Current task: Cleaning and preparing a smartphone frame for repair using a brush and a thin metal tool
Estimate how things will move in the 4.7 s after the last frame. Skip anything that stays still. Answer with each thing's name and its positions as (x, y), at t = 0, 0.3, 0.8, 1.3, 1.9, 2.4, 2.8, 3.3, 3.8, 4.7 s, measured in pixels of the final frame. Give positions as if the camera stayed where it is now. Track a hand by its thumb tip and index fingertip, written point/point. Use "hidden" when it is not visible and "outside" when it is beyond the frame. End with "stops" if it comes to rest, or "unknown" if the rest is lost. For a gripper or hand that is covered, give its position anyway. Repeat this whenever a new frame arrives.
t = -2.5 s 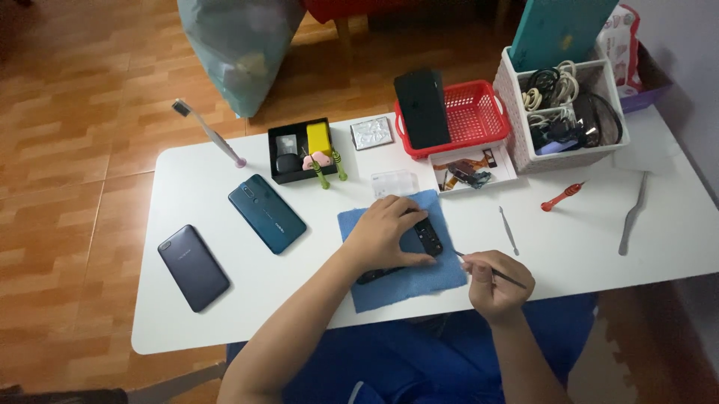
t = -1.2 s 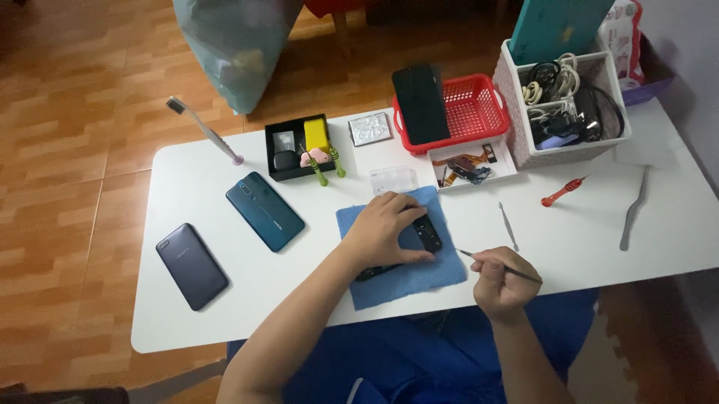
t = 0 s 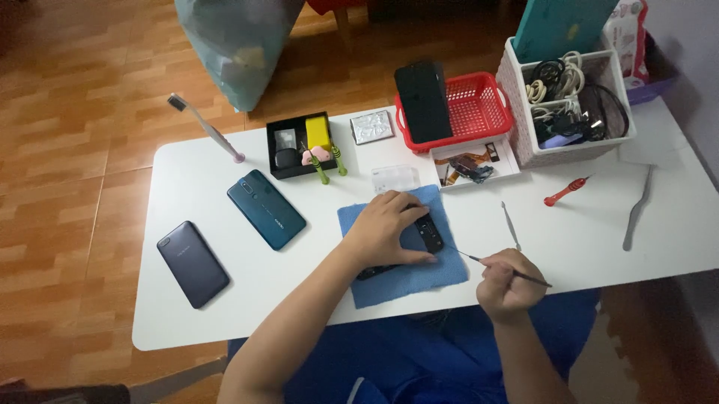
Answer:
thin black-handled brush: (504, 268) (509, 267) (497, 261) (496, 262) (494, 264) (498, 265) (501, 265) (500, 265) (493, 259) (493, 259)
right hand: (505, 256)/(485, 265) (508, 255)/(484, 263) (491, 252)/(470, 255) (488, 255)/(468, 255) (486, 255)/(466, 256) (496, 254)/(474, 258) (498, 255)/(475, 258) (494, 255)/(472, 256) (484, 253)/(468, 253) (486, 251)/(467, 252)

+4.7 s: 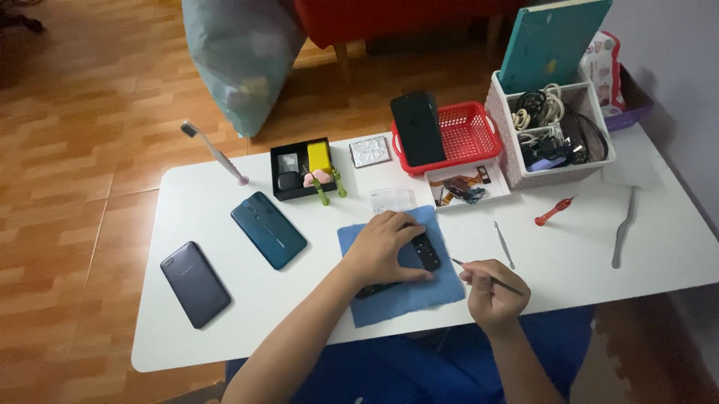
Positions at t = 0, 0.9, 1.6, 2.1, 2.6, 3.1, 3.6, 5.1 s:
thin black-handled brush: (488, 276) (483, 274) (481, 272) (483, 273) (483, 273) (483, 275) (484, 276) (472, 274)
right hand: (481, 268)/(463, 269) (474, 270)/(461, 260) (471, 269)/(460, 260) (474, 269)/(462, 261) (474, 268)/(461, 262) (476, 266)/(459, 265) (477, 264)/(463, 266) (460, 261)/(451, 261)

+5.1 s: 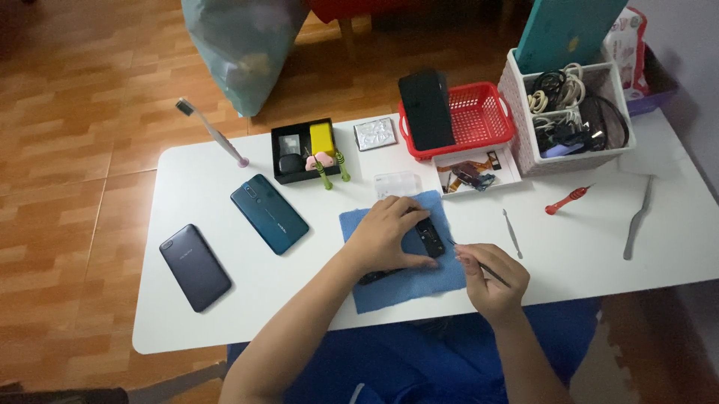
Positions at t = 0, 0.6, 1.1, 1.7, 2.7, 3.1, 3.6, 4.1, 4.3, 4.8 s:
thin black-handled brush: (479, 263) (479, 262) (455, 265) (421, 271) (414, 275) (411, 277) (420, 273) (434, 273) (436, 272) (441, 264)
left hand: (435, 267)/(427, 214) (435, 267)/(427, 216) (398, 196)/(406, 214) (389, 185)/(407, 223) (396, 189)/(408, 224) stops
right hand: (466, 250)/(457, 249) (465, 250)/(458, 250) (446, 258)/(435, 261) (406, 264)/(397, 266) (399, 270)/(389, 262) (398, 272)/(391, 262) (408, 267)/(398, 262) (417, 261)/(407, 261) (422, 260)/(410, 260) (430, 253)/(418, 257)

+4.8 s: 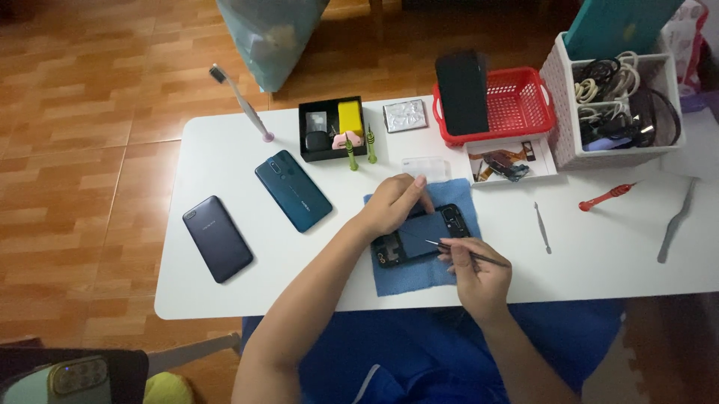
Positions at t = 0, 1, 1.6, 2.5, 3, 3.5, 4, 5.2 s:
thin black-handled brush: (467, 252) (473, 248) (448, 256) (449, 256) (450, 258) (460, 254) (460, 252) (472, 247)
left hand: (425, 173)/(434, 210) (417, 175)/(433, 211) (419, 175)/(433, 209) (420, 177)/(433, 211) (420, 177)/(433, 211) (421, 176)/(432, 210) (424, 179)/(433, 211) (416, 182)/(418, 191)
right hand: (457, 241)/(443, 244) (466, 235)/(447, 243) (450, 243)/(432, 258) (444, 250)/(429, 257) (447, 248)/(435, 262) (469, 241)/(451, 257) (475, 238)/(455, 256) (464, 239)/(448, 244)

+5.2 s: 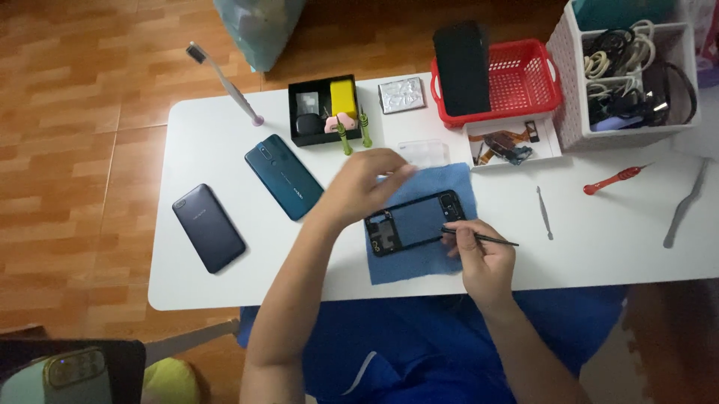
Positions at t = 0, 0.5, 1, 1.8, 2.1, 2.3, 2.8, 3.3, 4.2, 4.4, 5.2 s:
thin black-handled brush: (472, 235) (449, 243) (447, 255) (442, 250) (440, 249) (451, 248) (455, 242) stops
left hand: (413, 168)/(414, 177) (397, 253)/(376, 213) stops
right hand: (463, 226)/(446, 231) (452, 234)/(439, 236) (446, 247)/(433, 243) (441, 248)/(429, 243) (439, 247)/(428, 241) (444, 242)/(432, 236) (450, 238)/(436, 232) (451, 235)/(437, 230) stops

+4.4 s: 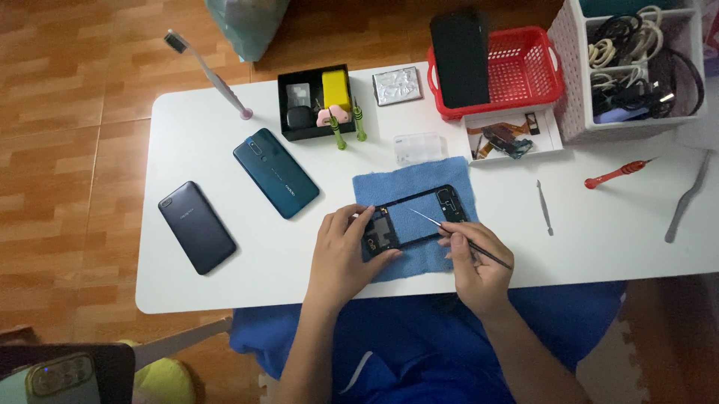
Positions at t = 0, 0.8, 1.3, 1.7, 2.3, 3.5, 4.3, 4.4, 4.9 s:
thin black-handled brush: (461, 239) (458, 239) (451, 233) (445, 234) (438, 239) (456, 244) (461, 247) (465, 245) (476, 249)
right hand: (457, 233)/(443, 226) (453, 233)/(440, 226) (449, 230)/(439, 222) (443, 232)/(431, 222) (434, 235)/(423, 224) (456, 238)/(445, 238) (465, 235)/(447, 247) (465, 233)/(447, 245) (505, 234)/(474, 250)

